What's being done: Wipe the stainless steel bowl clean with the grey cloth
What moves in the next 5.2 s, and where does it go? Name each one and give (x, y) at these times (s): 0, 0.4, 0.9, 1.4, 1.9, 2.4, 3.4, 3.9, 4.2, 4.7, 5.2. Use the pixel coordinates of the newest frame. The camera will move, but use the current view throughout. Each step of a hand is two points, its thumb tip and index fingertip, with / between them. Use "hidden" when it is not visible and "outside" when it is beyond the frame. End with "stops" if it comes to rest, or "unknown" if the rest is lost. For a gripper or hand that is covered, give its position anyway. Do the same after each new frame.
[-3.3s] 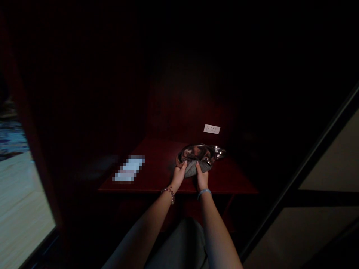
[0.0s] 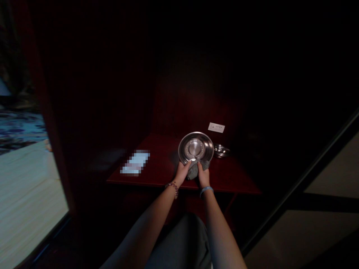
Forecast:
left hand: (191, 160)/(189, 155) (190, 160)/(185, 153) (189, 158)/(187, 153) (190, 158)/(182, 153) (185, 156)/(185, 155) (189, 159)/(184, 152) (185, 156)/(186, 154) (185, 156)/(187, 154) (191, 161)/(190, 156) (186, 157)/(185, 153) (193, 160)/(193, 160)

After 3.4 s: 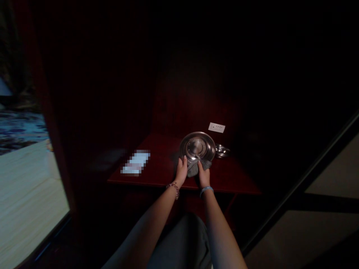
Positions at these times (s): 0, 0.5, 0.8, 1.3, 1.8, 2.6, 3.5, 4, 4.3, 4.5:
left hand: (185, 156)/(186, 154) (185, 157)/(187, 154) (192, 161)/(190, 156) (186, 157)/(185, 153) (193, 160)/(194, 160) (193, 161)/(192, 160) (189, 159)/(192, 161) (190, 161)/(192, 160) (190, 162)/(191, 159) unknown

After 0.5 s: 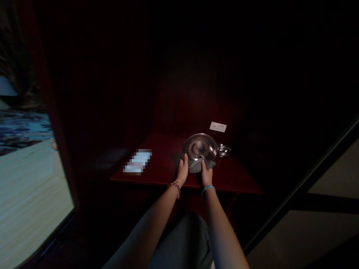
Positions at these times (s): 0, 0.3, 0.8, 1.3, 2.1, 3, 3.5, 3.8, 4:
left hand: (187, 156)/(188, 153) (193, 160)/(192, 156) (187, 156)/(186, 153) (194, 160)/(195, 159) (194, 160)/(194, 160) (191, 158)/(193, 160) (192, 160)/(193, 160) (191, 162)/(193, 159) unknown

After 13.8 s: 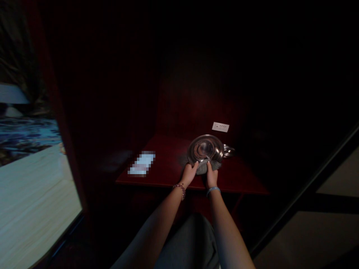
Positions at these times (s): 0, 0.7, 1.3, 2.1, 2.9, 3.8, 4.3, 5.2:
large stainless steel bowl: (205, 150) (206, 150) (206, 150) (204, 150) (198, 153) (204, 159) (199, 155) (198, 155)
grey cloth: (205, 167) (205, 166) (206, 166) (204, 167) (216, 167) (202, 162) (200, 161) (195, 165)
left hand: (198, 162)/(200, 163) (195, 159)/(197, 165) (199, 161)/(200, 162) (191, 157)/(196, 162) (188, 158)/(188, 157) (193, 159)/(194, 158) (189, 157)/(189, 156) (187, 157)/(190, 159)
right hand: (208, 163)/(207, 162) (207, 162)/(207, 161) (208, 162)/(208, 162) (207, 162)/(207, 161) (222, 167)/(226, 167) (203, 165)/(206, 158) (193, 167)/(194, 158) (190, 172)/(189, 163)

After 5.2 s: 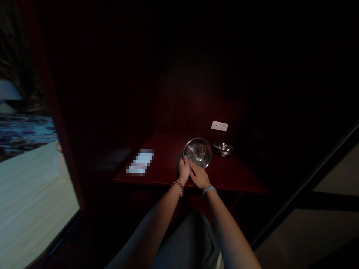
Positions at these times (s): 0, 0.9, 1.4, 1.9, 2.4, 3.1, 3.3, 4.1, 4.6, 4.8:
large stainless steel bowl: (197, 154) (200, 155) (204, 156) stops
grey cloth: (194, 164) (211, 159) (213, 164) (212, 167) (210, 168) (203, 167) (201, 166) (211, 167) (212, 167) (210, 169)
left hand: (186, 156)/(189, 158) (189, 157)/(192, 157) (196, 159)/(194, 153) (201, 168)/(194, 160) (200, 165)/(192, 159) (196, 158)/(193, 156) (193, 158)/(193, 154) (193, 160)/(194, 156) (195, 160)/(195, 155) (198, 163)/(195, 156)
right hand: (189, 171)/(188, 161) (204, 168)/(202, 160) (204, 171)/(204, 164) (203, 171)/(204, 164) (201, 170)/(202, 164) (198, 170)/(196, 165) (197, 171)/(194, 166) (204, 174)/(201, 167) stops

